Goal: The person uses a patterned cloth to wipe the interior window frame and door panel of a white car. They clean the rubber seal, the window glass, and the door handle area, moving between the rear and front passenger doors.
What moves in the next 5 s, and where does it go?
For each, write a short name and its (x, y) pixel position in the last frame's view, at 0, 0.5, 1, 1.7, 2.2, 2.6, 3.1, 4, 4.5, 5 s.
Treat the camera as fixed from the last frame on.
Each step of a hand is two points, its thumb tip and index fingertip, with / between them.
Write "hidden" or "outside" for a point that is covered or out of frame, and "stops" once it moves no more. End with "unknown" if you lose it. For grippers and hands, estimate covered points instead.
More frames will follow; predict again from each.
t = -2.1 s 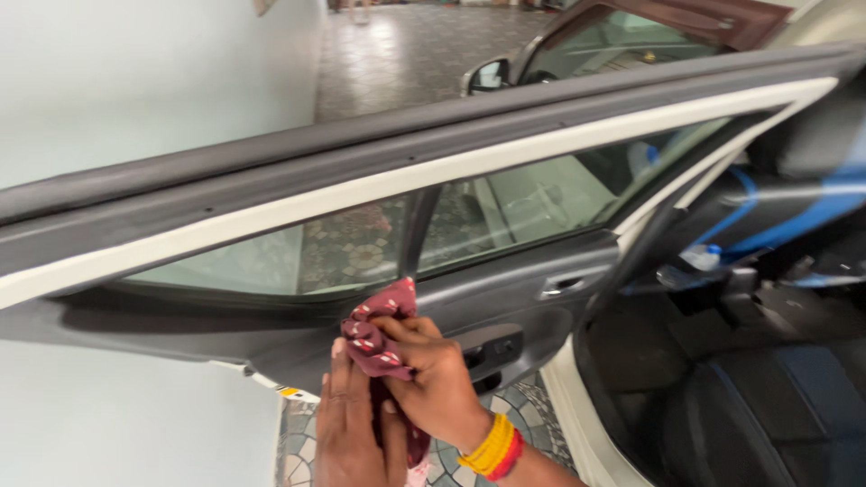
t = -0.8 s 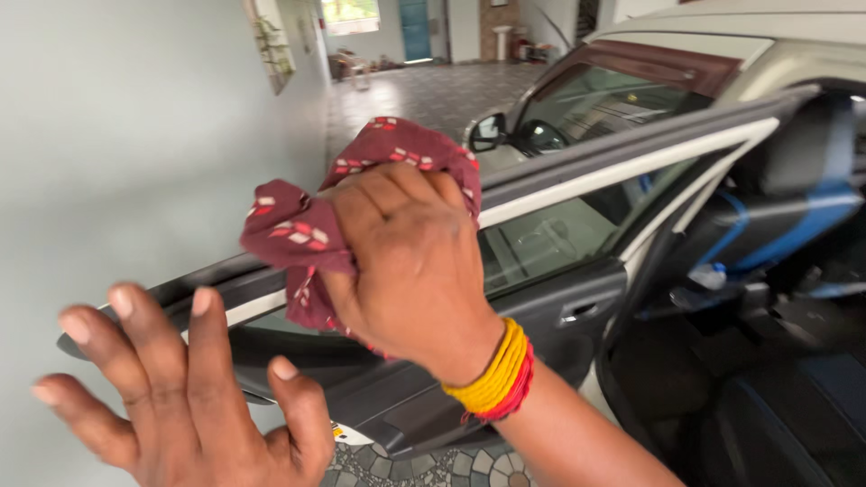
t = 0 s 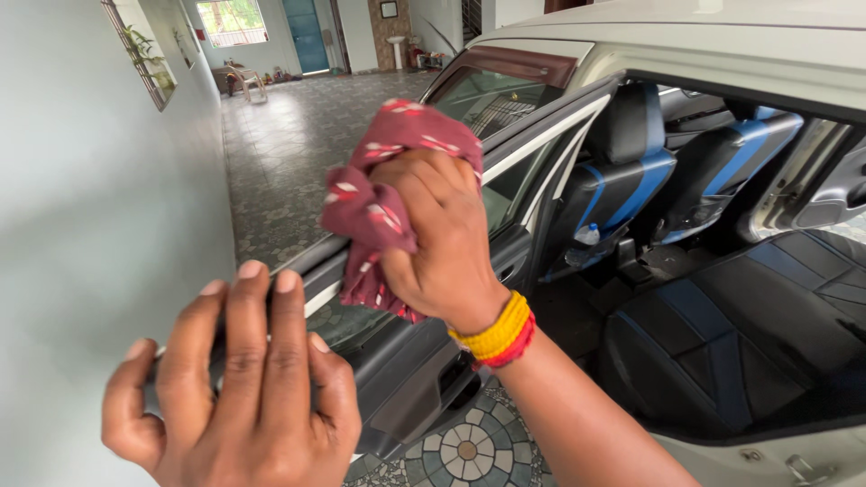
maroon patterned cloth: (399, 203) (496, 248) outside outside outside outside outside (550, 418) (527, 253) (521, 209)
white rear car door: (399, 325) (448, 362) (572, 422) (652, 358) (643, 329) (658, 328) (690, 378) (711, 386) stops
left hand: (298, 343)/(271, 288) (418, 360)/(403, 316) outside outside outside outside outside (542, 441)/(536, 400) (502, 296)/(481, 254) (493, 248)/(473, 212)
right hand: (380, 227)/(374, 184) (481, 284)/(478, 230) (852, 391)/outside outside outside outside outside (553, 462)/(559, 404) (541, 285)/(532, 242) (531, 232)/(523, 199)

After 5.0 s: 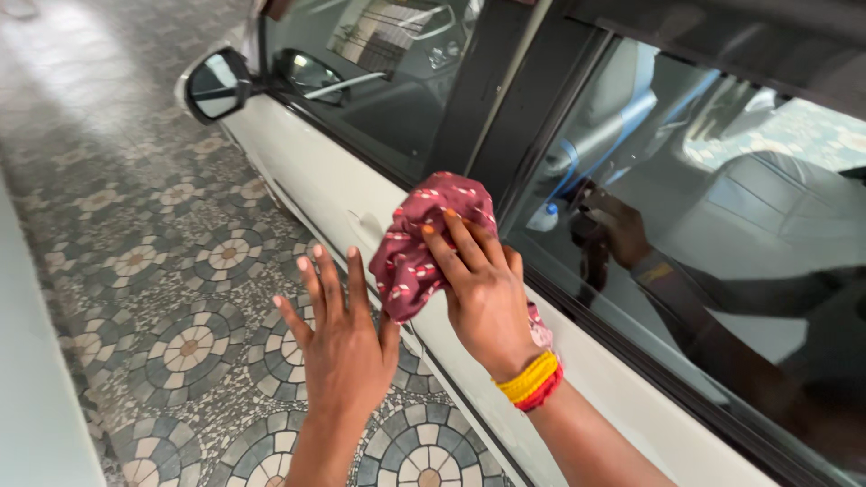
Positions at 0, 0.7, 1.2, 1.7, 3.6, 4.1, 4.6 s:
maroon patterned cloth: (430, 243) (483, 262) (552, 299) (557, 305) outside outside hidden
white front car door: (332, 152) (332, 152) (332, 152) (387, 211) (521, 350) outside outside
left hand: (393, 311)/(347, 254) (429, 323)/(399, 262) (495, 380)/(476, 340) (500, 378)/(476, 339) outside outside unknown
right hand: (453, 280)/(431, 227) (497, 292)/(477, 247) (565, 338)/(551, 288) (564, 336)/(553, 293) outside/(828, 486) outside unknown

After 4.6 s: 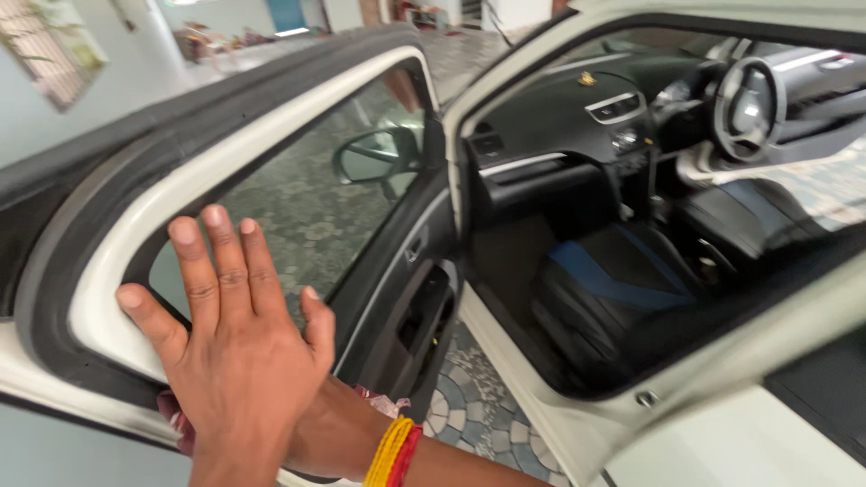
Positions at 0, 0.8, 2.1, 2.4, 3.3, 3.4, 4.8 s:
maroon patterned cloth: (183, 419) (120, 350) (155, 186) (149, 184) (153, 164) (155, 154) (116, 154)
white front car door: (372, 277) (267, 249) (273, 228) (275, 226) (281, 224) (272, 222) (272, 222)
left hand: (302, 292)/(243, 225) (96, 233)/(24, 169) (58, 214)/outside (52, 209)/outside (48, 204)/outside (39, 204)/outside (91, 218)/(14, 164)
right hand: (248, 440)/(227, 412) (145, 363)/(125, 352) (197, 196)/(148, 151) (192, 195)/(141, 154) (196, 175)/(147, 140) (202, 170)/(151, 134) (175, 175)/(114, 134)

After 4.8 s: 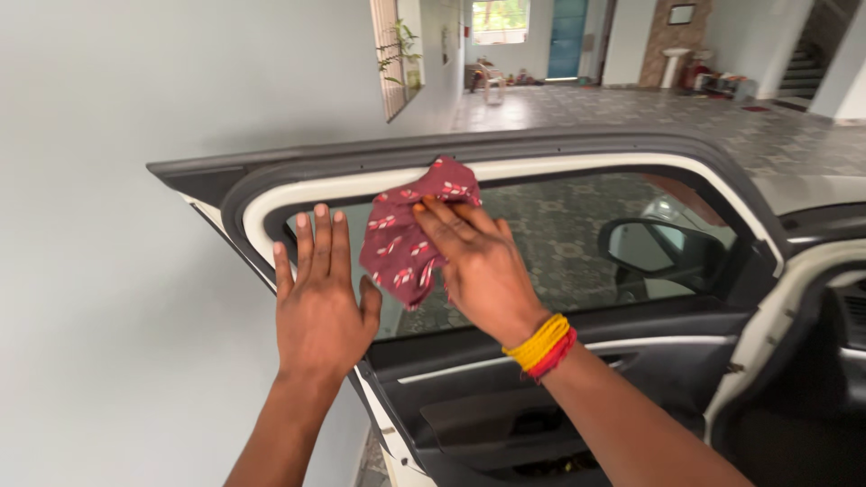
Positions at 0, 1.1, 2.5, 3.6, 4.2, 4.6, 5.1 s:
maroon patterned cloth: (413, 230) (281, 213) (357, 269) (350, 273) (347, 269) (337, 258) (338, 284)
left hand: (365, 282)/(333, 217) (284, 298)/(233, 240) (300, 274)/(285, 214) (328, 256)/(306, 201) (336, 258)/(301, 200) (332, 266)/(290, 197) (340, 255)/(281, 179)
right hand: (455, 264)/(421, 210) (295, 240)/(259, 205) (343, 298)/(326, 276) (338, 298)/(332, 283) (341, 292)/(330, 273) (326, 292)/(323, 279) (334, 307)/(327, 293)

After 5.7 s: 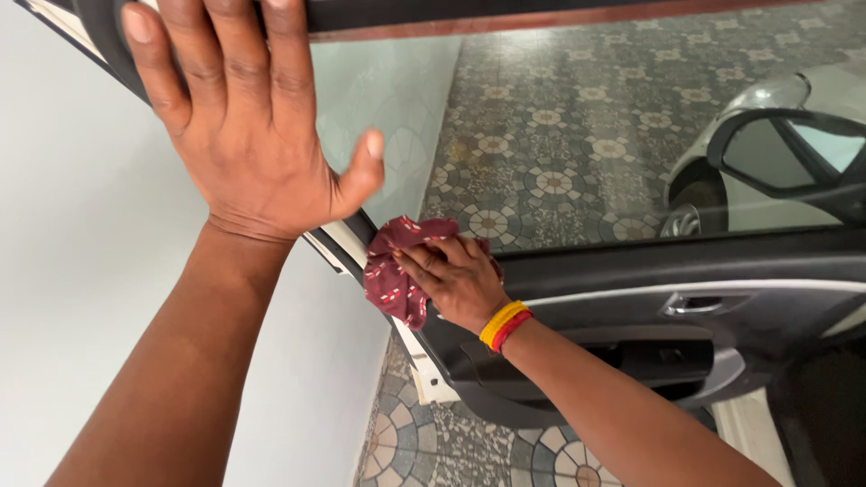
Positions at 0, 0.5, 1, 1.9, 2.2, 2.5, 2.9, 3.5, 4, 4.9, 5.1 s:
maroon patterned cloth: (413, 266) (445, 273) (465, 263) (507, 269) (602, 257) (533, 256) (600, 255) (524, 261) (503, 254) (560, 264) (593, 261)
left hand: (363, 129)/outside (408, 320)/(401, 278) (440, 312)/(433, 292) (482, 308)/(483, 276) (475, 304)/(482, 265) (479, 298)/(484, 262) (476, 303)/(484, 261) (485, 300)/(480, 263) (494, 292)/(492, 260) (538, 311)/(518, 272) (534, 312)/(515, 270)
right hand: (424, 276)/(396, 252) (454, 284)/(439, 266) (476, 276)/(466, 252) (519, 293)/(515, 257) (596, 282)/(590, 245) (542, 283)/(533, 250) (593, 278)/(590, 244) (537, 283)/(528, 247) (511, 273)/(507, 245) (573, 289)/(565, 253) (596, 285)/(593, 248)

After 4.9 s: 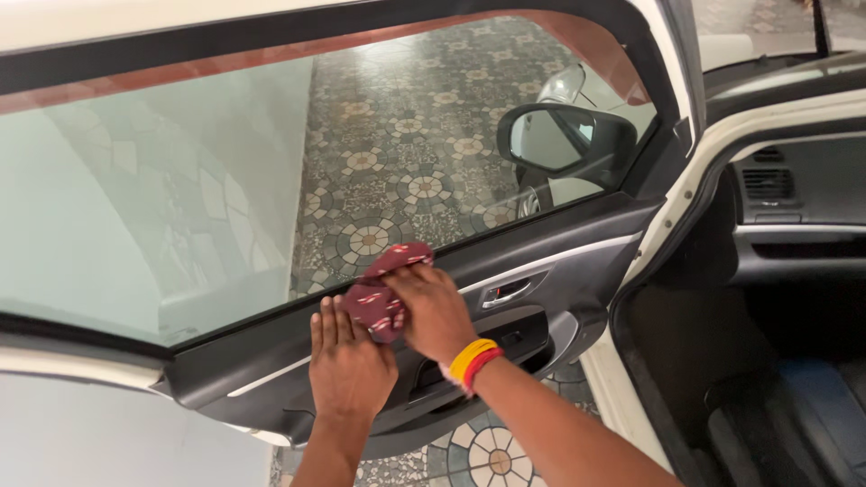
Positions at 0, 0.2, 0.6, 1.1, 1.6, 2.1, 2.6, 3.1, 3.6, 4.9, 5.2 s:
maroon patterned cloth: (386, 288) (417, 277) (372, 303) (388, 294) (436, 274) (432, 287) (442, 284) (429, 292) (422, 296) (413, 288) (458, 272)
left hand: (375, 340)/(348, 305) (372, 343)/(345, 304) (372, 348)/(346, 309) (374, 344)/(345, 308) (379, 341)/(356, 302) (385, 349)/(370, 307) (392, 342)/(378, 301) (396, 342)/(378, 303) (393, 343)/(376, 310) (372, 349)/(369, 301) (377, 348)/(375, 301)
right hand: (404, 310)/(388, 276) (425, 300)/(414, 265) (388, 334)/(365, 296) (392, 333)/(370, 295) (444, 304)/(422, 257) (443, 308)/(422, 273) (455, 307)/(437, 269) (441, 318)/(423, 280) (430, 317)/(412, 281) (429, 312)/(406, 274) (460, 296)/(446, 260)

